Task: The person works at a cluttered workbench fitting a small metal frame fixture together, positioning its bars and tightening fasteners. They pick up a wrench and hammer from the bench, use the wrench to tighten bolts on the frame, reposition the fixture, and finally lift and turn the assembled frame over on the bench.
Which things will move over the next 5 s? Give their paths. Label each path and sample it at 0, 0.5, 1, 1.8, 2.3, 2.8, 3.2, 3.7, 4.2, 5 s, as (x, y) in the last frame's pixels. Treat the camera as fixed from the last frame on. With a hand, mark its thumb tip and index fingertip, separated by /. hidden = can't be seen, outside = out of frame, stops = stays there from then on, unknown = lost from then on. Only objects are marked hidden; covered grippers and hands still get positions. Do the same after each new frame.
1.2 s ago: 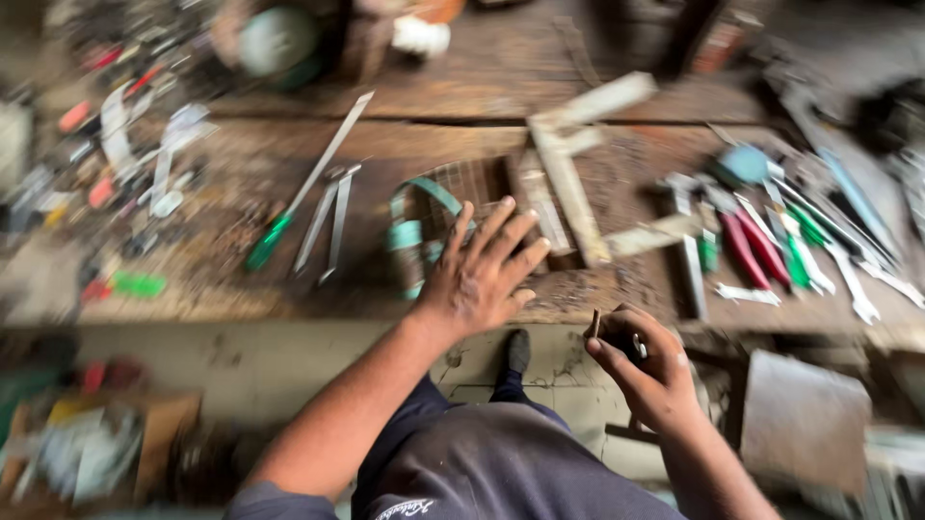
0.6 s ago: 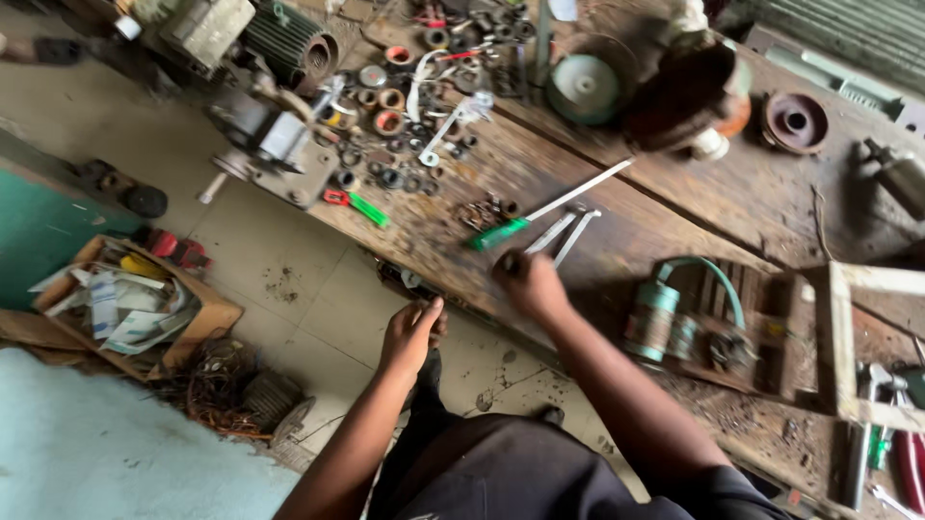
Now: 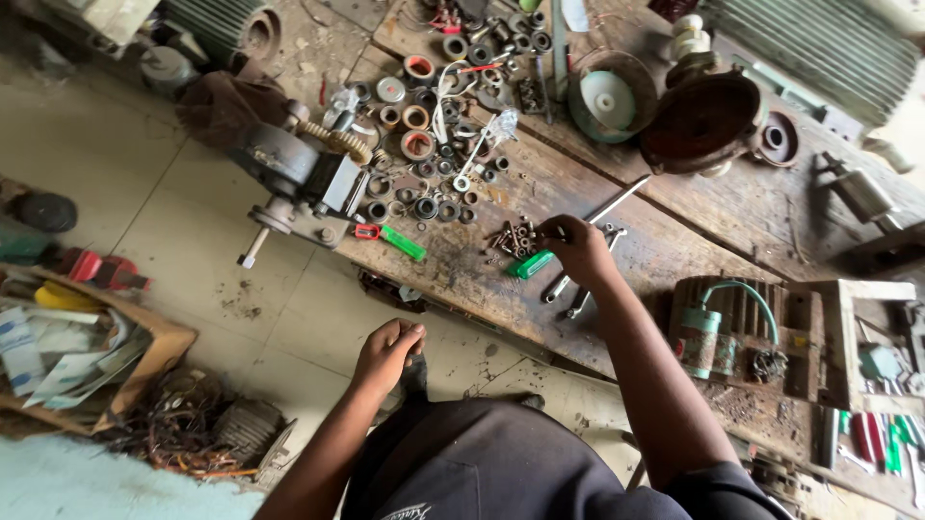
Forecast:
left hand: (419, 327)/(420, 338) (478, 323)/(476, 328) (549, 318)/(551, 322) (755, 280)/(730, 250) (585, 330)/(563, 312) (644, 267)/(641, 252) (692, 273)/(688, 249) (761, 413)/(759, 392) (733, 466)/(717, 459) (672, 294)/(664, 270)
right hand: (537, 239)/(536, 227) (589, 380)/(587, 373) (619, 481)/(620, 492) (853, 359)/(838, 343) (849, 368)/(842, 345) (833, 434)/(833, 418) (816, 453)/(827, 448) (856, 432)/(865, 429) (850, 449)/(857, 434) (862, 423)/(885, 408)

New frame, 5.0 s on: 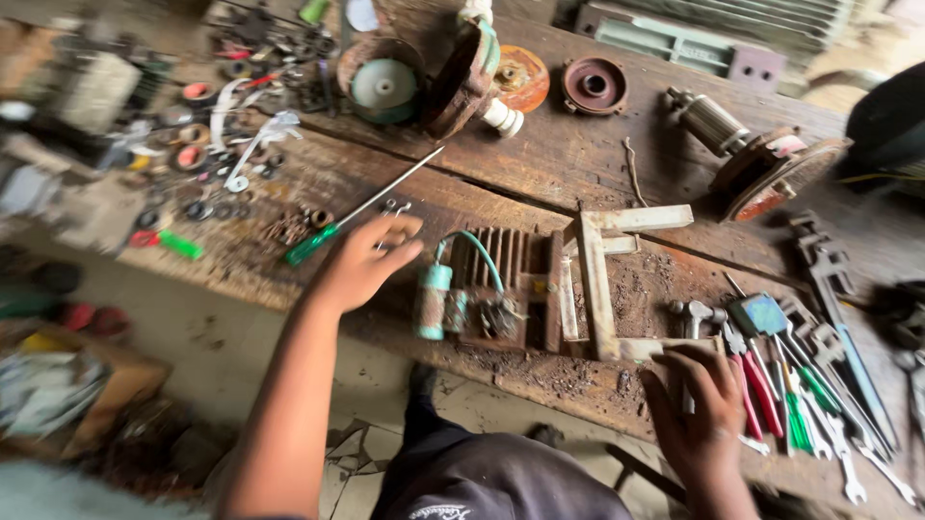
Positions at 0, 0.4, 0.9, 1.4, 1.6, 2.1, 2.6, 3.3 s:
rusty finned motor housing with metal frame stand and teal capacitor: (538, 289) (551, 306) (529, 281) (521, 273) (521, 273) (524, 281) (510, 277) (507, 299)
left hand: (418, 256)/(420, 234) (476, 261)/(485, 252) (463, 316)/(439, 287) (422, 309)/(409, 302) (387, 258)/(400, 265) (487, 214)/(495, 232) (510, 234)/(503, 255) (493, 249)/(504, 277)
right hand: (646, 376)/(663, 355) (588, 319)/(635, 297) (548, 316)/(591, 248) (554, 373)/(570, 355) (540, 374)/(550, 354) (561, 363)/(596, 339) (514, 283)/(557, 259) (457, 312)/(510, 300)

